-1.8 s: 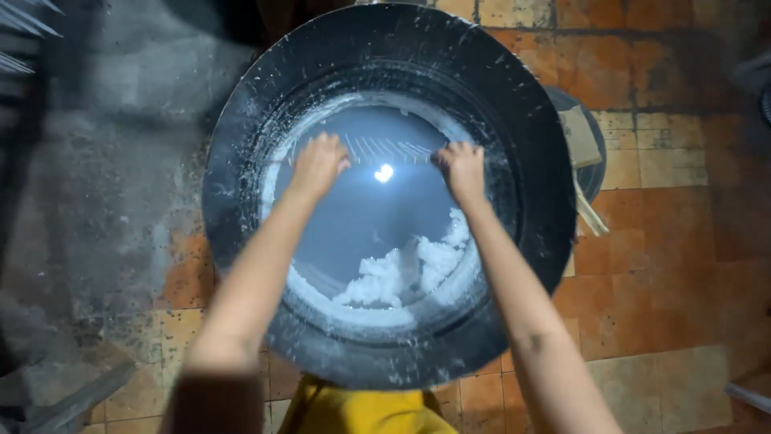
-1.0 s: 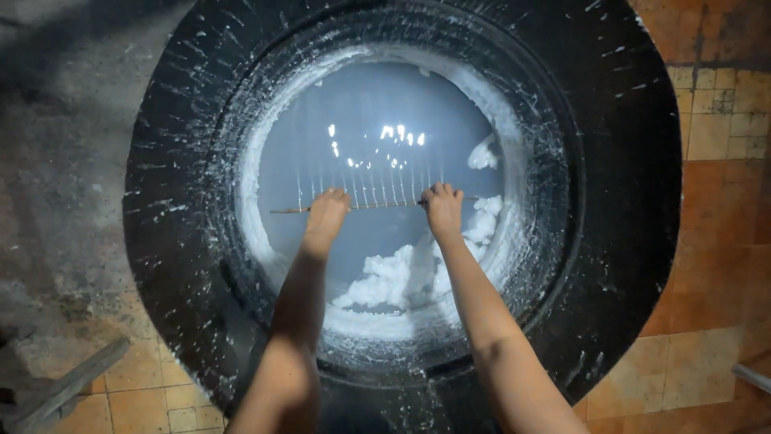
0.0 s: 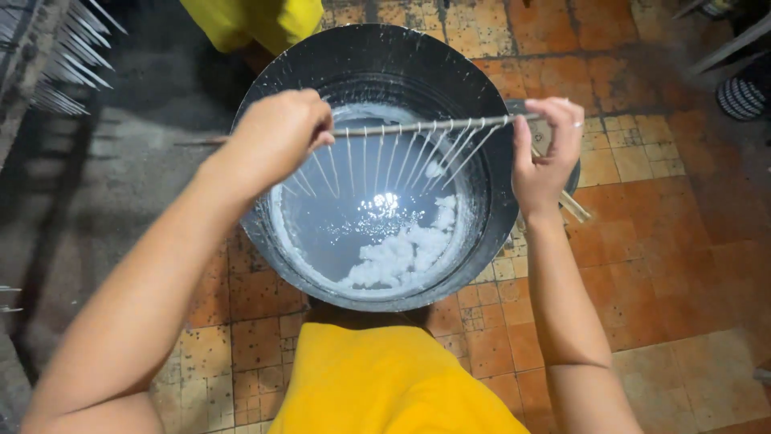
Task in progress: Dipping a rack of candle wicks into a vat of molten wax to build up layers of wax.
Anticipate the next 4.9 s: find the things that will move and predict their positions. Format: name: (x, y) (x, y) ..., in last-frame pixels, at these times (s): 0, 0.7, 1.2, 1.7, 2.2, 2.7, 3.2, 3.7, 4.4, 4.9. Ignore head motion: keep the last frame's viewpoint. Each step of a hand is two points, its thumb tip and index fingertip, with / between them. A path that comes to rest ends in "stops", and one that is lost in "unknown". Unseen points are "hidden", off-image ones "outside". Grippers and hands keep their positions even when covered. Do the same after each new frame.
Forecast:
wooden rod with hanging wicks: (379, 130) (352, 143) (365, 150) (376, 158) (358, 132) (366, 183) (363, 198) (360, 141) (349, 106) (361, 119)
left hand: (325, 142)/(315, 139) (308, 150)/(301, 148) (314, 170)/(306, 138) (352, 168)/(345, 163) (341, 141)/(336, 138) (353, 190)/(351, 188) (351, 205)/(348, 204) (343, 148)/(339, 145) (334, 110)/(324, 111) (300, 132)/(286, 121)
right hand: (522, 114)/(526, 103) (462, 150)/(458, 125) (469, 156)/(463, 138) (462, 164)/(460, 146) (437, 176)/(429, 160) (416, 219)/(418, 206) (413, 224)/(406, 220) (423, 213)/(419, 177) (451, 96)/(447, 87) (474, 110)/(474, 95)

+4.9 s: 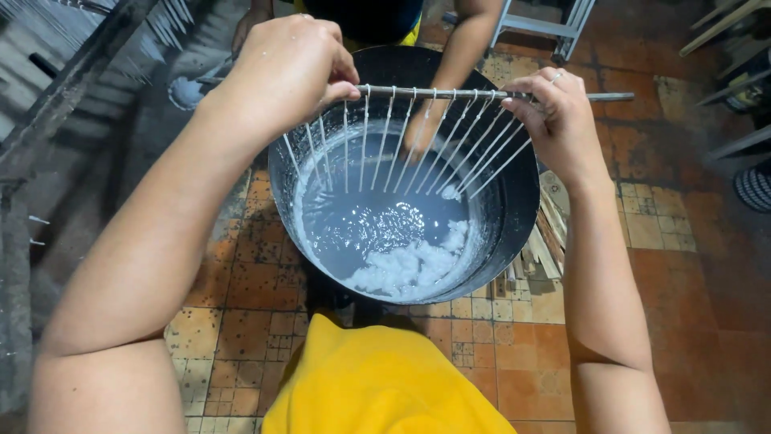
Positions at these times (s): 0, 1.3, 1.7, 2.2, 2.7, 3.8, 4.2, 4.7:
wooden rod with hanging wicks: (410, 93) (420, 142) (408, 183) (395, 162) (383, 192) (397, 120) (406, 88) (402, 113)
left hand: (357, 94)/(348, 83) (417, 149)/(410, 147) (409, 186)/(402, 181) (391, 163)/(390, 164) (378, 190)/(379, 194) (387, 116)/(387, 121) (379, 91)/(397, 94) (378, 116)/(389, 115)
right hand: (505, 104)/(507, 91) (540, 187)/(535, 190) (438, 262)/(428, 252) (429, 250)/(427, 235) (433, 230)/(433, 221) (470, 150)/(479, 135) (478, 105)/(479, 79) (471, 140)/(480, 108)

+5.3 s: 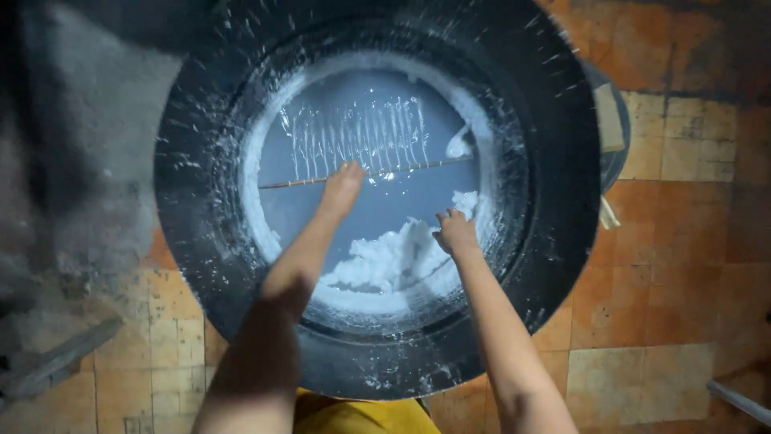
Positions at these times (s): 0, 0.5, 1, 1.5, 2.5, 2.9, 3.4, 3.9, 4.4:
wooden rod with hanging wicks: (365, 174) (360, 185) (365, 177) (357, 303) outside hidden hidden outside outside
left hand: (356, 177)/(357, 178) (351, 186)/(352, 190) (354, 167)/(353, 180) (319, 245)/(357, 243) outside unknown
right hand: (436, 234)/(437, 216) (408, 238)/(408, 219) (461, 229)/(467, 212) (502, 349)/(517, 328) (398, 298)/(410, 263) (162, 334)/(156, 330) (115, 241)/(102, 199) (181, 154)/(185, 137) (203, 187)/(211, 171)

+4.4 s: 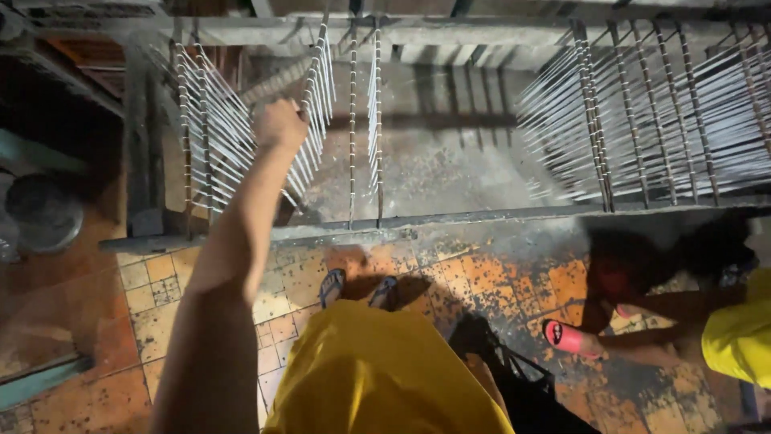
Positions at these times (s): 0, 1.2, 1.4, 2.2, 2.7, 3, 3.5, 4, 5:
wooden rod with hanging wicks: (304, 115) (329, 114) (329, 114) (329, 114) (329, 114) hidden hidden hidden hidden
wooden rod with hanging wicks: (590, 118) (590, 118) (590, 118) (579, 101) (562, 89) (571, 78) (576, 270) outside outside
left hand: (306, 110)/(295, 123) (364, 108)/(359, 110) (440, 115)/(433, 117) (584, 149)/(568, 150) (548, 136)/(534, 133) (558, 93)/(547, 87) (523, 255)/(517, 251) outside outside
right hand: (462, 362)/(468, 353) (507, 335)/(508, 337) (547, 278)/(547, 262) (597, 188)/(623, 176) (602, 202)/(623, 192) (528, 279)/(552, 264) outside outside outside

